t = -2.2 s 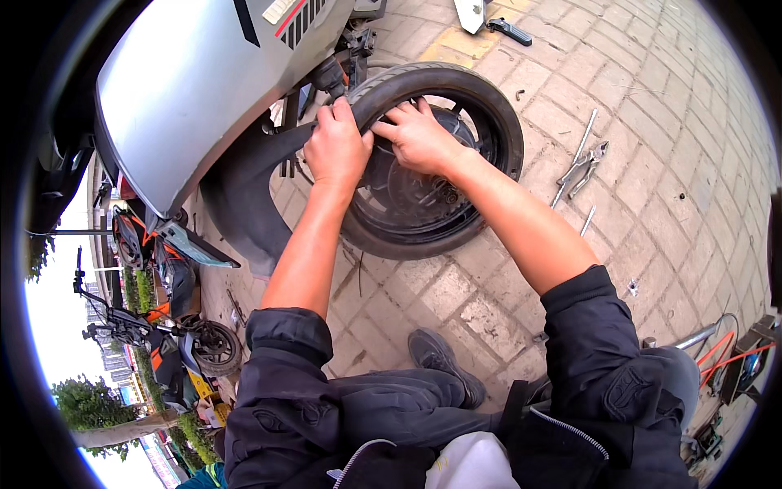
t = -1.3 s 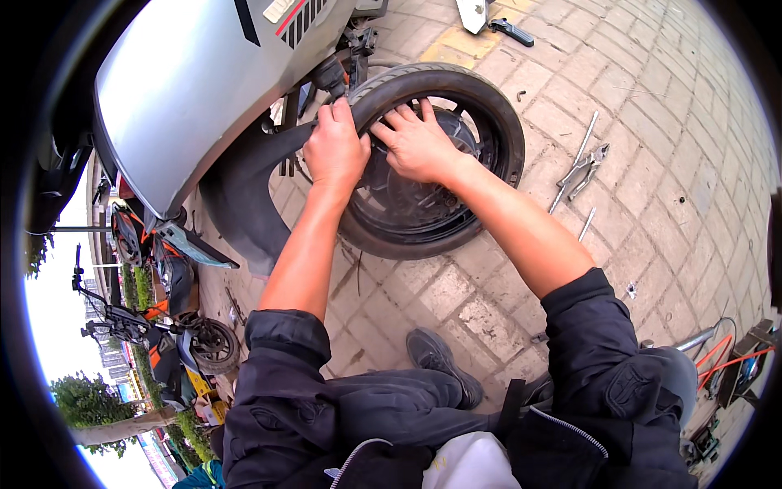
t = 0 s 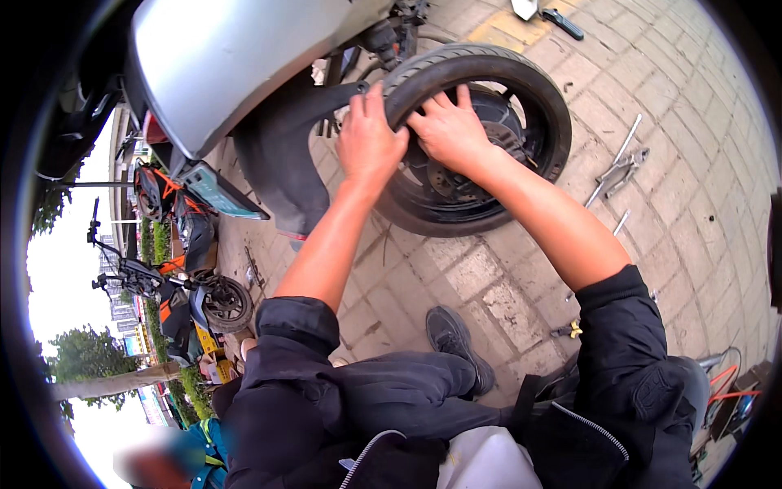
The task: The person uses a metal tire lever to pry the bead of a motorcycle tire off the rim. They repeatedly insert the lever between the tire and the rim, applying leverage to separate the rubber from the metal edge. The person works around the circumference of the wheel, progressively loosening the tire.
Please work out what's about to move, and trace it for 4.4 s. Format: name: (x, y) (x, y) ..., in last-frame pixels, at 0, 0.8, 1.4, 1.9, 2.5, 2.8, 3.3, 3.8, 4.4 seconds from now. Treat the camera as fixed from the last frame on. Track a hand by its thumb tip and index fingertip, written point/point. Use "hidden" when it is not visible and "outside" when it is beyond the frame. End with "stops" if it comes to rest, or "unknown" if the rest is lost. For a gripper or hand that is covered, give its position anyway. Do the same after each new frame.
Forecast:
left hand: (400, 128)/(378, 85) (379, 137)/(354, 109) (384, 137)/(361, 108) (385, 139)/(361, 110) (380, 138)/(361, 112) (380, 135)/(359, 112) (382, 136)/(362, 112) (384, 135)/(363, 112) (386, 144)/(360, 120)
right hand: (421, 126)/(404, 109) (416, 137)/(399, 112) (408, 144)/(390, 120) (399, 138)/(385, 116) (418, 141)/(390, 121) (420, 140)/(390, 121) (415, 152)/(394, 132) (408, 145)/(388, 129) (410, 141)/(389, 130)

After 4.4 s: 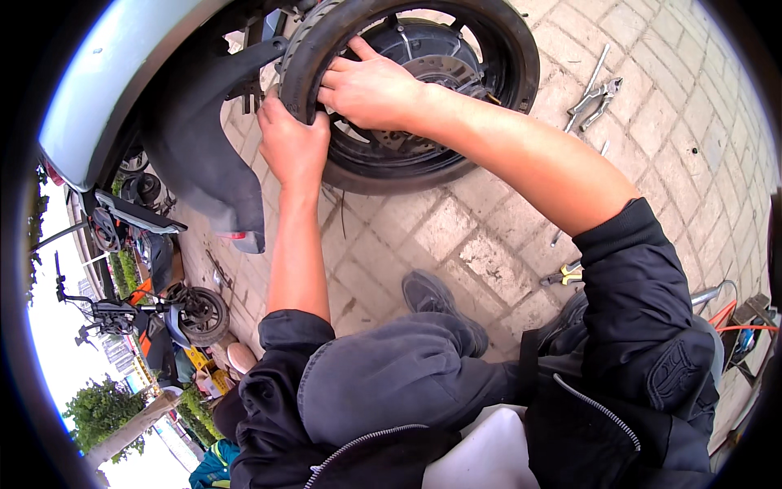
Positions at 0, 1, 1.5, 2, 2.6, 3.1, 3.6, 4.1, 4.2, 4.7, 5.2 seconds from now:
motorcycle wheel with black tire: (409, 83) (408, 84) (407, 83) (406, 84) (406, 89) (402, 83) (404, 80) (410, 105) (418, 108) (416, 68) (424, 82)
left hand: (316, 108)/(280, 88) (299, 123)/(301, 106) (304, 126)/(302, 103) (309, 117)/(307, 100) (300, 119)/(299, 102) (305, 129)/(299, 107) (336, 155)/(321, 138) (374, 116)/(299, 77) (403, 83)/(334, 47) (365, 129)/(329, 104) (386, 195)/(332, 147)
right hand: (342, 97)/(316, 90) (347, 112)/(320, 104) (339, 109)/(322, 102) (379, 145)/(350, 123) (473, 177)/(461, 144) (450, 77)/(481, 39) (385, 54)/(418, 62) (505, 48)/(480, 77) (511, 67)/(486, 90) (502, 24)/(483, 51) (516, 41)/(493, 66)

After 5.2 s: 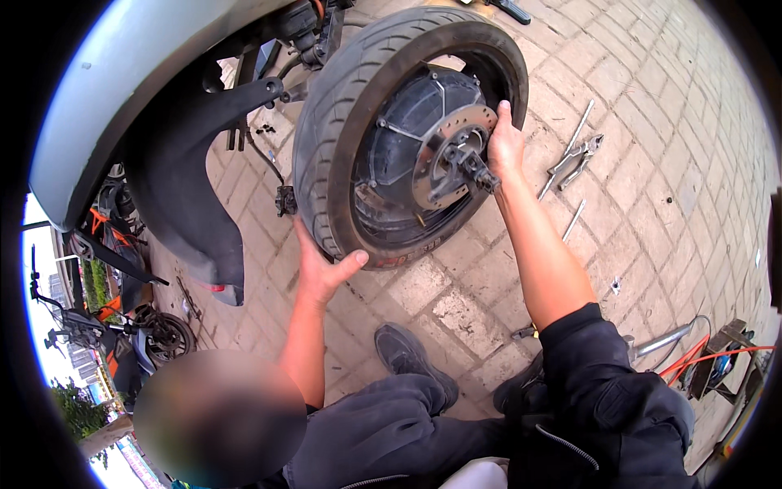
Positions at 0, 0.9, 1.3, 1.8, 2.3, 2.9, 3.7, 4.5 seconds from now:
motorcycle wheel with black tire: (411, 138) (377, 144) (378, 144) (375, 147) (378, 145) (376, 157) stops
long metal tire lever: (567, 149) (567, 149) (567, 149) (567, 149) (564, 156) (514, 221) (466, 228) (431, 301)
long metal tire lever: (568, 230) (568, 230) (568, 230) (546, 256) (552, 277) stops
left hand: (366, 254)/(313, 198) (322, 240)/(306, 201) (310, 231)/(298, 197) (316, 238)/(297, 201) (319, 240)/(300, 204) (330, 244)/(310, 203) (330, 243)/(306, 200) (330, 231)/(307, 196)
right hand: (504, 99)/(478, 123) (506, 106)/(502, 125) (580, 292)/(580, 284) (555, 248)/(553, 245) (535, 198)/(551, 208) (532, 279)/(529, 292) (531, 224)/(551, 223) (451, 350)/(458, 356)

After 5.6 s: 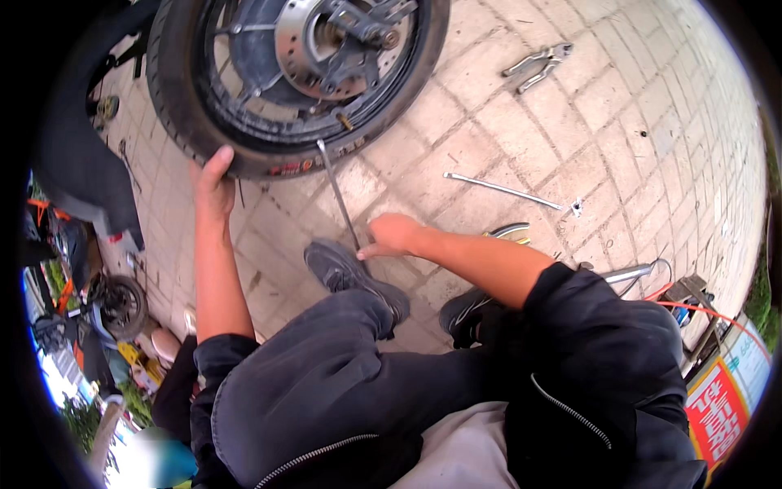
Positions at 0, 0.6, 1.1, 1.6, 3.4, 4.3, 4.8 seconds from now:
motorcycle wheel with black tire: (297, 51) (296, 42) (295, 40) (278, 46) (284, 32) (290, 31) (294, 29)
long metal tire lever: (505, 189) (483, 180) (270, 91) (289, 7) (320, 26) hidden hidden
left hand: (222, 145)/(213, 112) (231, 151)/(221, 112) (234, 155)/(223, 114) (205, 118)/(195, 78) (190, 102)/(189, 56) (205, 95)/(195, 56) (231, 71)/(157, 48)
right hand: (364, 251)/(384, 236) (486, 190)/(488, 181) (271, 97)/(272, 99) (316, 13)/(301, 9) (301, 8)/(312, 2) unknown

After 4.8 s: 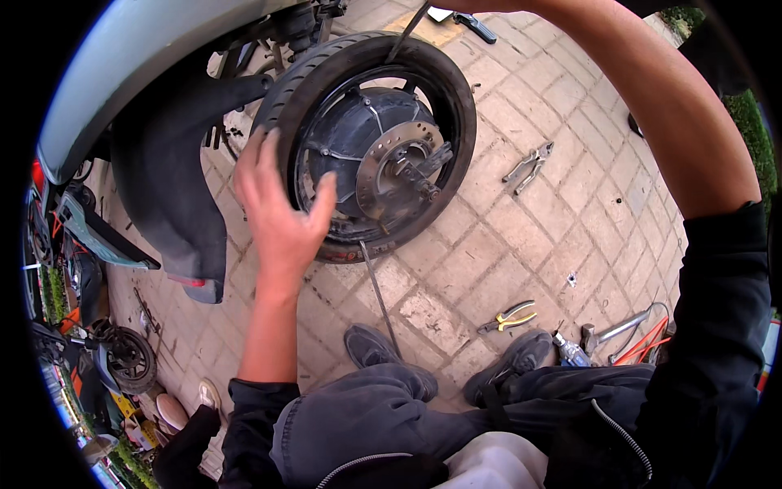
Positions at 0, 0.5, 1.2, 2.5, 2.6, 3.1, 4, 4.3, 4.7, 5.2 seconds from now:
motorcycle wheel with black tire: (364, 147) (369, 148) (367, 148) (370, 163) (372, 162) (372, 160) (373, 162) (360, 165) (367, 159) (370, 151)
long metal tire lever: (380, 302) (380, 302) (368, 302) (509, 218) (510, 215) (486, 174) (463, 259) (447, 276) (434, 262) (470, 256)
long metal tire lever: (418, 17) (400, 27) (393, 2) hidden hidden hidden hidden hidden (363, 44) (186, 47)
left hand: (327, 172)/(273, 129) (395, 54)/(377, 41) (405, 62)/(377, 46) (412, 64)/(387, 33) (414, 65)/(390, 38) (421, 64)/(391, 56) (420, 66)/(398, 44) (389, 67)/(367, 41) (400, 77)/(377, 44) (321, 100)/(323, 44)
right hand: outside outside (347, 271)/(347, 295) (453, 221)/(455, 217) (452, 216)/(454, 212) (444, 202)/(441, 197) (430, 244)/(439, 249) (416, 249)/(425, 260) (400, 226)/(408, 251) (419, 220)/(427, 235)

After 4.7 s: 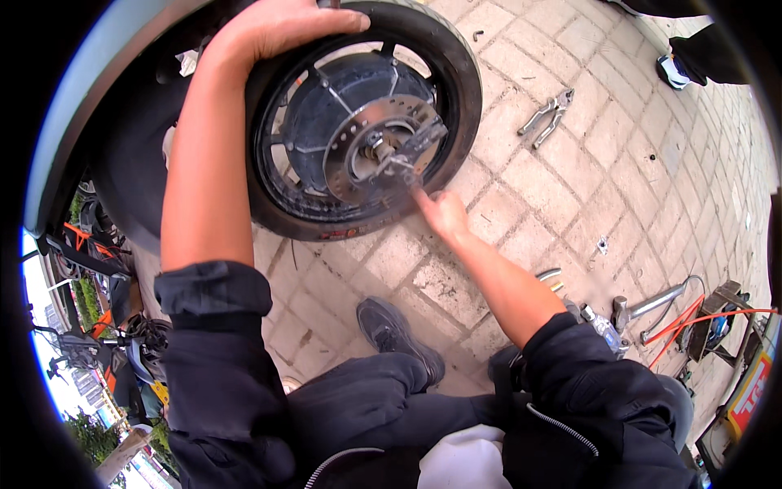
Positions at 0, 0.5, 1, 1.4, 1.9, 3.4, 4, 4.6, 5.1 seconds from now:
motorcycle wheel with black tire: (357, 122) (351, 114) (375, 101) (362, 105) (355, 103) (338, 116) (351, 99) (334, 112) (343, 99)
long metal tire lever: (455, 227) (493, 221) (545, 157) (535, 152) (529, 133) (499, 125) stops
long metal tire lever: (329, 4) (140, 66) (165, 256) (178, 261) (166, 245) (214, 219) (210, 137) (208, 186) (209, 226)
left hand: (373, 29)/(351, 1) (283, 72)/(282, 15) (262, 142)/(232, 81) (252, 146)/(218, 102) (241, 131)/(213, 104) (266, 126)/(229, 122) (278, 135)/(246, 119) (274, 157)/(270, 126) (278, 151)/(274, 128)
right hand: (420, 189)/(431, 214) (440, 181)/(451, 197) (482, 129)/(495, 131) (487, 129)/(502, 129) (527, 140)/(526, 130) (452, 106)/(471, 116) (132, 172)/(150, 151) (169, 41)/(260, 83) (206, 169)/(218, 188)

